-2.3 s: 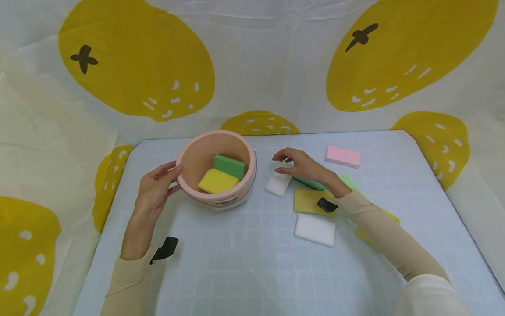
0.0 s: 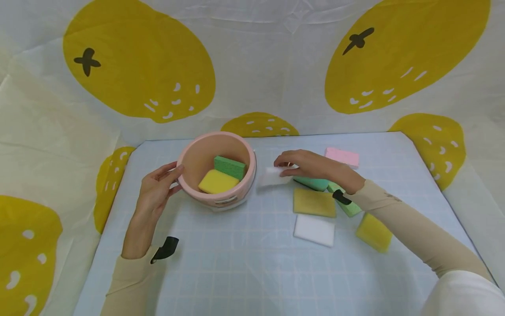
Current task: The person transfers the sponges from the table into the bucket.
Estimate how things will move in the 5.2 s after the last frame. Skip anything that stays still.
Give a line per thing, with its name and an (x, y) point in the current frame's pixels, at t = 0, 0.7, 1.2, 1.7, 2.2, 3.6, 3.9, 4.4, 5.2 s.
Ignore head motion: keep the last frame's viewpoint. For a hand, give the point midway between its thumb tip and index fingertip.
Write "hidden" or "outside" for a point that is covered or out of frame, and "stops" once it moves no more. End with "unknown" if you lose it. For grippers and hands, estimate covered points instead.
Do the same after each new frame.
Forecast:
white sponge: (276, 176) (274, 172) (262, 166) (245, 157) (227, 156) (213, 180) (215, 181) stops
right hand: (278, 174) (279, 170) (271, 162) (254, 154) (235, 151) (214, 177) (216, 178) (218, 177) (224, 165)

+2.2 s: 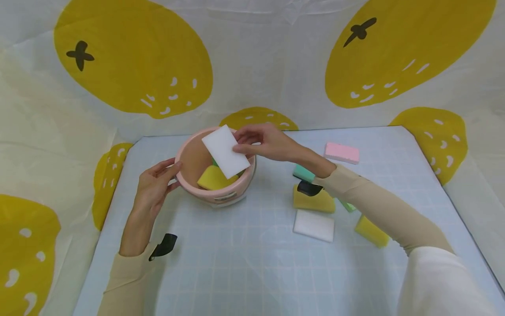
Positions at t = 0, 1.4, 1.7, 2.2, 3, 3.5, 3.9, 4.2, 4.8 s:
white sponge: (226, 152) (212, 176) (214, 178) stops
right hand: (234, 147) (212, 174) (214, 174) (216, 173) (222, 162) (237, 158) (250, 160) (260, 162) (279, 171)

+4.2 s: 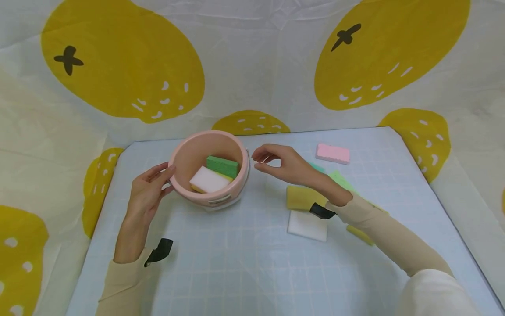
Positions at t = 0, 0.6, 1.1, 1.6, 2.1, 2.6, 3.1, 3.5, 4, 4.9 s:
mustard yellow sponge: (307, 198) (307, 198) (307, 198) (307, 198) (307, 198) (302, 198) (295, 199) (282, 194) (283, 188) (284, 184)
right hand: (253, 164) (271, 173) (286, 181) (295, 188) (298, 193) (296, 197) (297, 192) (296, 187) (299, 181) (295, 177)

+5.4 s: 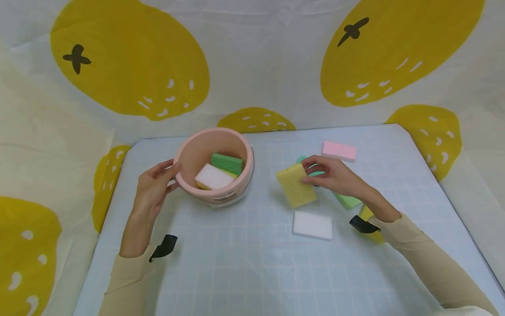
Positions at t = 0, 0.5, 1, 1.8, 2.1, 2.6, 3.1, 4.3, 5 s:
mustard yellow sponge: (297, 185) (297, 182) (288, 171) (263, 152) (253, 148) (235, 143) (223, 147) (219, 162) (220, 162)
right hand: (302, 178) (303, 174) (296, 161) (271, 138) (260, 133) (240, 127) (223, 132) (214, 149) (222, 148)

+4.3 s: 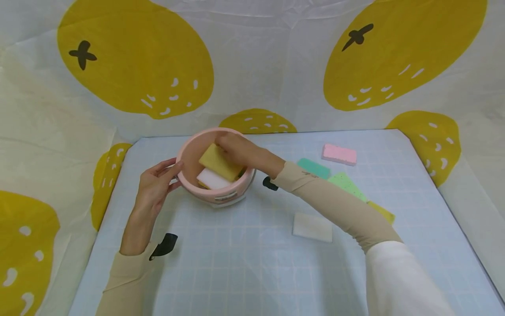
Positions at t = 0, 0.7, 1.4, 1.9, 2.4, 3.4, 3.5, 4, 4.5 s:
right hand: (217, 148) (226, 148) (255, 144) (280, 148) (299, 153) (314, 168) stops

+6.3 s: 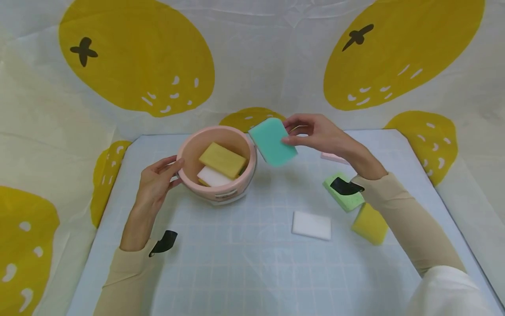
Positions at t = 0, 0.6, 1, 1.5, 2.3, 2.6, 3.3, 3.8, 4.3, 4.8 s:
teal scouring sponge: (273, 142) (248, 136) (234, 140) (217, 152) (208, 171) stops
right hand: (284, 135) (257, 130) (242, 134) (224, 145) (211, 166) (211, 168) (221, 158) (236, 151) (257, 153) (276, 161)

